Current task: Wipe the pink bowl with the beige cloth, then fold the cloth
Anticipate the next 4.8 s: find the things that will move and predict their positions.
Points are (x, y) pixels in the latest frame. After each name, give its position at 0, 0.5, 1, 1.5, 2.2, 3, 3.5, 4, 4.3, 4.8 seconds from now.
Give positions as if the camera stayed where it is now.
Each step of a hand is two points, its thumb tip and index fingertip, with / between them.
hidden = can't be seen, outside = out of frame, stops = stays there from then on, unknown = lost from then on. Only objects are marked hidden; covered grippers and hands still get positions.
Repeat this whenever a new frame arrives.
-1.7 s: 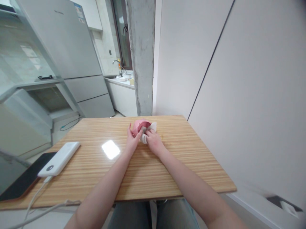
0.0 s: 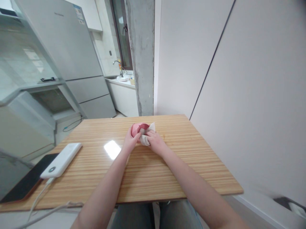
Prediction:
pink bowl: (140, 130) (141, 130) (139, 131) (139, 129) (141, 131) (139, 128) (144, 136) (144, 137) (146, 136) (144, 135)
beige cloth: (147, 135) (148, 135) (146, 136) (147, 135) (148, 133) (148, 131) (149, 129) (148, 130) (150, 129) (150, 129)
right hand: (146, 142)/(144, 140) (147, 143)/(145, 140) (145, 144)/(145, 143) (145, 142)/(144, 142) (149, 139)/(147, 137) (149, 138)/(146, 130) (153, 137)/(147, 131) stops

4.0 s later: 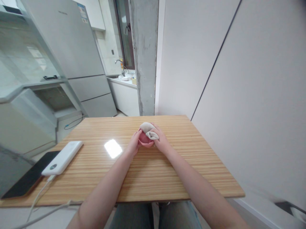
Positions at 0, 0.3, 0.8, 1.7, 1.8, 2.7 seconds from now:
right hand: (153, 138)/(148, 135) (154, 136)/(149, 132) (154, 136)/(149, 133) (151, 136)/(147, 129) stops

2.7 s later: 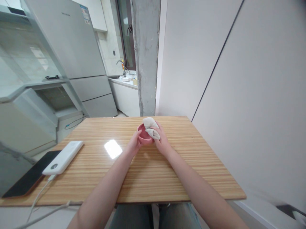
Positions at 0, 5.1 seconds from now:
beige cloth: (152, 128) (157, 132)
right hand: (154, 136)/(149, 129) (157, 129)/(151, 130)

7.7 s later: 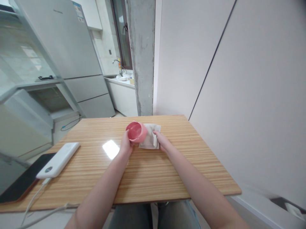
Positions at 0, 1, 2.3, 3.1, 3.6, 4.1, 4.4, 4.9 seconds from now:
pink bowl: (136, 132) (187, 126) stops
beige cloth: (151, 137) (150, 141) (150, 143) (146, 137) stops
left hand: (130, 130)/(133, 128) (153, 155)/(154, 150) (147, 143)/(147, 143) (126, 135)/(125, 131) (126, 135)/(126, 131) (129, 135)/(126, 130) (126, 136)/(121, 127) (149, 145)/(156, 140)
right hand: (152, 133)/(149, 132) (194, 124)/(193, 122) (172, 123)/(171, 120) (164, 134)/(166, 128) (166, 133)/(165, 128) (156, 137)/(159, 130) (156, 137)/(158, 131) unknown

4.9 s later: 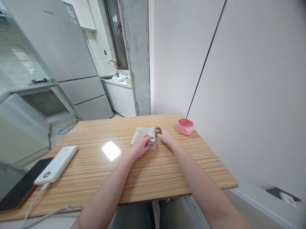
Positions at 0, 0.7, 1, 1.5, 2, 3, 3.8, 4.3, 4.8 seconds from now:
pink bowl: (185, 127) (185, 127) (185, 127) (185, 127) (185, 127) (186, 126) (99, 139) (95, 141) (91, 143)
beige cloth: (144, 137) (153, 142) (188, 152) (203, 153) stops
left hand: (148, 144)/(155, 139) (145, 136)/(145, 131) (147, 139)/(149, 133) (149, 143)/(149, 143) (146, 145)/(149, 142) (147, 142)/(144, 144) (149, 146)/(148, 148) (149, 144)/(149, 146) (149, 147)/(149, 149)

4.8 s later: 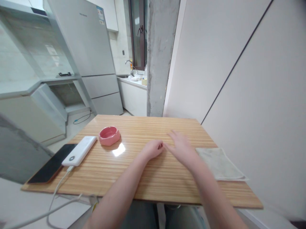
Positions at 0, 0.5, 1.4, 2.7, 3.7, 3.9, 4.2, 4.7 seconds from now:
pink bowl: (109, 135) (109, 135) (109, 135) (109, 135) (110, 134) (122, 129) (159, 137) (162, 140)
beige cloth: (218, 163) (191, 159) (102, 160) stops
left hand: (163, 148)/(163, 149) (166, 148)/(166, 146) (151, 143)/(151, 141) (162, 141)/(163, 140) (119, 135)/(116, 136) (127, 133)/(127, 134) (160, 145)/(160, 147) (165, 149)/(164, 151)
right hand: (166, 144)/(167, 136) (183, 153)/(181, 153) (160, 137)/(156, 131) (162, 139)/(157, 137) (161, 138)/(157, 136) (163, 134)/(159, 133) (171, 127)/(163, 128) (166, 133)/(163, 131)

